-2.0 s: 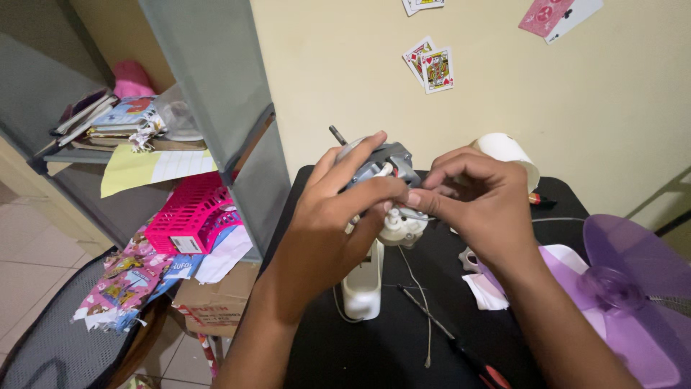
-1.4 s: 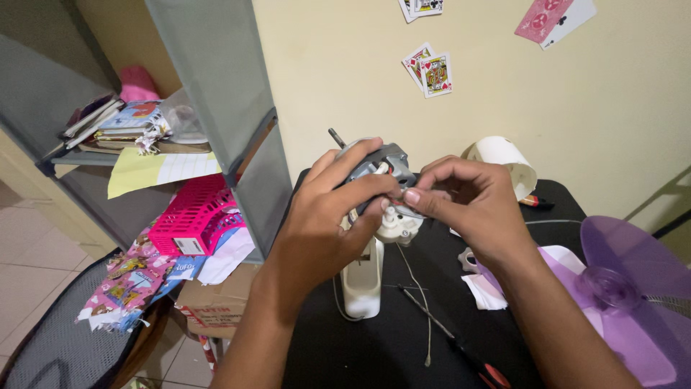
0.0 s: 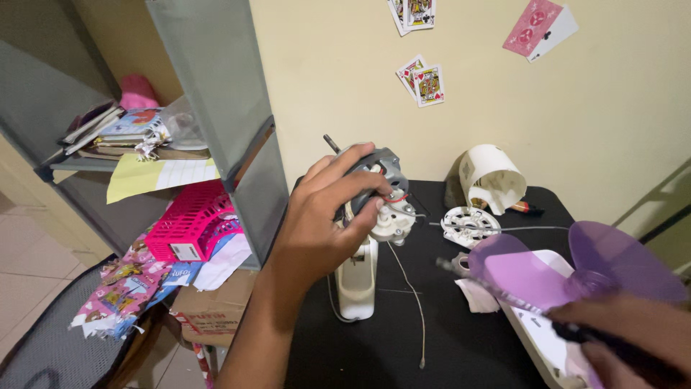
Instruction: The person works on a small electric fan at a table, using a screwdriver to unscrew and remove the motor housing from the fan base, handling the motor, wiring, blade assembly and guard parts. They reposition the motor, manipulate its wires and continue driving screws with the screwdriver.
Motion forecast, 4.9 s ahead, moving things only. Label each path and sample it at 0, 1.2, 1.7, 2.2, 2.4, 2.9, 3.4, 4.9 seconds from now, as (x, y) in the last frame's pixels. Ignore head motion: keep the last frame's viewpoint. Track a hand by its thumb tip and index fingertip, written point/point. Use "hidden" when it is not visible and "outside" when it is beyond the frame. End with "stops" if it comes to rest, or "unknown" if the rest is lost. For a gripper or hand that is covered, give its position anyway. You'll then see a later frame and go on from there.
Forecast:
black and red screwdriver: (553, 319) (492, 277) (511, 269) (501, 262) (508, 261) (503, 255) (492, 253) (508, 243)
left hand: (376, 204)/(382, 190) (381, 202)/(384, 187) (383, 200)/(385, 174) (378, 196)/(377, 157) (378, 193)/(375, 154) (375, 192)/(373, 155) (369, 192)/(367, 155) (378, 184)/(379, 148)
right hand: (563, 334)/(545, 302) (506, 308)/(497, 272) (526, 303)/(568, 297) (576, 307)/(569, 282) (608, 342)/(594, 290) (588, 323)/(574, 289) (567, 316)/(556, 283) (574, 279)/(575, 247)

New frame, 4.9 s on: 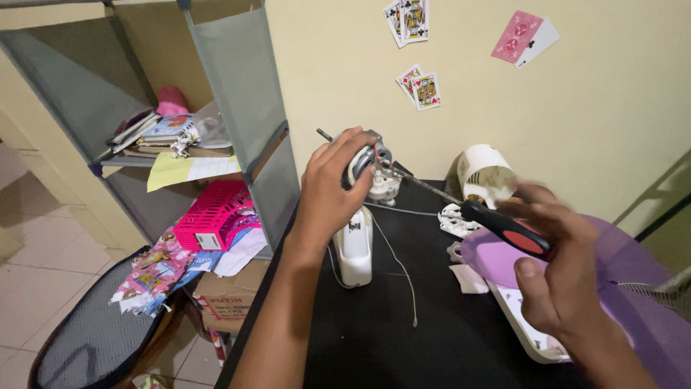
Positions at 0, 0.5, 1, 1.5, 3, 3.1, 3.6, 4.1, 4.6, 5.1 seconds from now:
black and red screwdriver: (470, 210) (473, 204) (471, 207) (470, 211) (481, 201) (481, 201) (489, 199) (488, 190) (476, 198) (471, 199)
left hand: (370, 170)/(370, 139) (372, 170)/(372, 141) (372, 171)/(372, 141) (373, 170)/(372, 141) (370, 167)/(366, 138) (369, 168)/(366, 139) (371, 168)/(366, 139) (369, 169)/(375, 138) (370, 171)/(369, 154) (371, 167)/(367, 156)
right hand: (527, 242)/(527, 216) (530, 247)/(549, 220) (534, 241)/(529, 210) (527, 239)/(533, 214) (549, 211)/(525, 205) (548, 209)/(529, 200) (543, 202)/(532, 199) (547, 203)/(538, 190) (523, 226)/(536, 200) (522, 229)/(535, 203)

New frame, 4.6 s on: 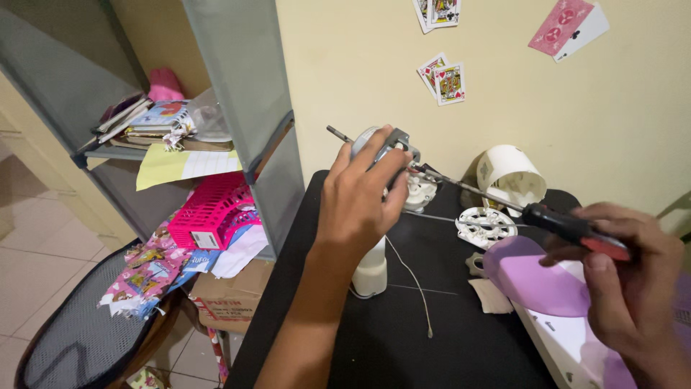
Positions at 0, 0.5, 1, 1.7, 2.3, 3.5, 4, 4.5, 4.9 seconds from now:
right hand: (591, 253)/(609, 222) (597, 260)/(611, 228) (592, 255)/(608, 222) (599, 243)/(576, 220) (589, 247)/(580, 221) (611, 244)/(608, 217) (612, 244)/(593, 213) (613, 232)/(580, 218) (604, 243)/(584, 222)

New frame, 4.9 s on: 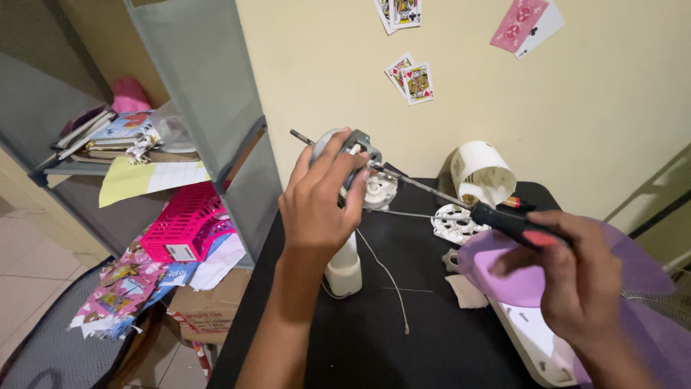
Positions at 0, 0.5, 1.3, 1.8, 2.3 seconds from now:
black and red screwdriver: (478, 212) (478, 213) (474, 214) (474, 212) (496, 261)
left hand: (365, 175)/(363, 159) (363, 174)/(362, 161) (363, 173)/(361, 159) (350, 172)/(361, 157) (344, 179)/(352, 145)
right hand: (555, 239)/(538, 218) (537, 245)/(547, 215) (521, 242)/(516, 215) (534, 223)/(505, 220) (560, 267)/(545, 249)

